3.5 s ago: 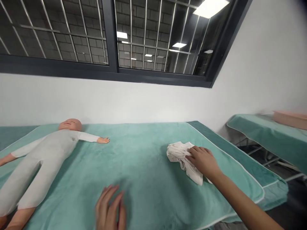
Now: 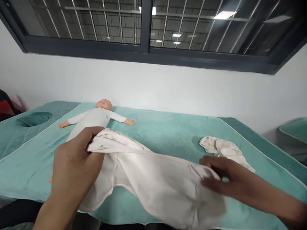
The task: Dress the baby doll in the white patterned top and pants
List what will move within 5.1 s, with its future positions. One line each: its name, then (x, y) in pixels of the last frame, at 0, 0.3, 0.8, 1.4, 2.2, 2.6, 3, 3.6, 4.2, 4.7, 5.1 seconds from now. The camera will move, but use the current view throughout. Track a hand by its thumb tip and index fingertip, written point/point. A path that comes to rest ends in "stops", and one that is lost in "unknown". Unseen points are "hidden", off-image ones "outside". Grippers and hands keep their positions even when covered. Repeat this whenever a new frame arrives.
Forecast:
white patterned baby top: (151, 179) (157, 153) (159, 152) (155, 145) (154, 144) (152, 140) (153, 140) (153, 139) (154, 141) stops
left hand: (98, 144)/(107, 133) (111, 136)/(117, 123) (116, 133)/(120, 132) (134, 123)/(135, 121) (141, 127)/(145, 124) (146, 130)/(144, 122) (147, 130)/(145, 125) (132, 151)/(137, 148) (114, 137)/(114, 134) (118, 132)/(119, 135) (123, 132)/(123, 131)

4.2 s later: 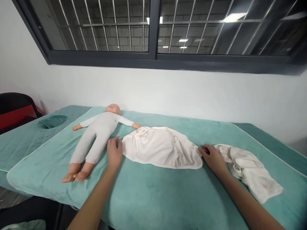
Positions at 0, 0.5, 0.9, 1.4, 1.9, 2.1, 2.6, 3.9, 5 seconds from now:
left hand: (121, 142)/(121, 139) (125, 136)/(126, 140) (130, 137)/(130, 136) (128, 138)/(130, 134) (124, 133)/(123, 131) (119, 131)/(119, 130) (119, 135)/(117, 129) (122, 133)/(119, 130) (124, 139)/(121, 138)
right hand: (199, 149)/(199, 149) (204, 141)/(204, 143) (197, 144)/(194, 141) (141, 141)/(140, 136) (141, 143)/(142, 131) (141, 142)/(142, 130) (141, 142)/(140, 135) stops

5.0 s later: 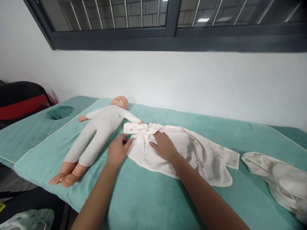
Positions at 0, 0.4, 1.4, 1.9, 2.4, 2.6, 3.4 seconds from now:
white patterned baby top: (179, 149) (180, 149) (181, 149) (182, 149) (181, 149) (181, 150) (172, 148)
left hand: (131, 138)/(128, 136) (146, 161)/(141, 157) (128, 144)/(127, 142) (124, 127)/(124, 129) (123, 132)/(126, 124) (134, 133)/(138, 130) (133, 140)/(134, 134)
right hand: (151, 142)/(150, 133) (150, 143)/(150, 135) (155, 135)/(154, 136) (151, 138)/(148, 140) (156, 135)/(154, 132) (155, 135)/(154, 131) (177, 170)/(175, 154)

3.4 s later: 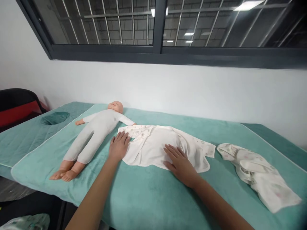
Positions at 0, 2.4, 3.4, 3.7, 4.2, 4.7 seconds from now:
white patterned baby top: (163, 146) (154, 154) (154, 154) (151, 154) (147, 154) (146, 152)
baby doll with white cloth body: (102, 124) (98, 113) (175, 146) (174, 148) stops
left hand: (128, 138)/(129, 134) (85, 117)/(94, 121) (155, 147)/(155, 145) (146, 141)/(152, 136) (146, 137)/(144, 135) (134, 130)/(136, 130)
right hand: (166, 161)/(164, 148) (109, 92)/(107, 94) (181, 123)/(185, 120) (150, 134)/(150, 132) (146, 133)/(142, 128) (150, 131)/(144, 127)

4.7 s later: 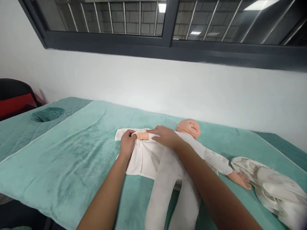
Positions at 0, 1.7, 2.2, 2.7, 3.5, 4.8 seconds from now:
white patterned baby top: (146, 158) (144, 157) (143, 146) (149, 143) (150, 155) (172, 168)
baby doll with white cloth body: (178, 161) (176, 153) (161, 151) (164, 154) hidden (151, 151)
left hand: (135, 134)/(136, 134) (145, 134)/(146, 137) (148, 123)/(150, 128) (169, 150)/(168, 149) (168, 140)/(164, 138) (184, 137)/(187, 135)
right hand: (154, 137)/(146, 132) (196, 148)/(190, 144) (175, 145)/(173, 144) (178, 146)/(177, 148) unknown

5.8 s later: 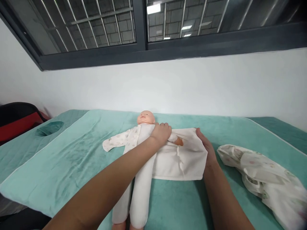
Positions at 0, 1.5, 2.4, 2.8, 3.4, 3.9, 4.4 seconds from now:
white patterned baby top: (170, 158) (147, 149) (141, 150) stops
left hand: (166, 136)/(168, 132) (114, 143)/(113, 137) (102, 140)/(103, 139) (99, 141)/(99, 139) (100, 140)/(98, 139) (100, 145)/(99, 139) (100, 144)/(100, 139)
right hand: (197, 130)/(184, 131) (163, 143)/(165, 150) (153, 151)/(162, 162) (161, 147)/(167, 159) (164, 147)/(167, 157) (157, 180)/(157, 175) (158, 180)/(159, 184)

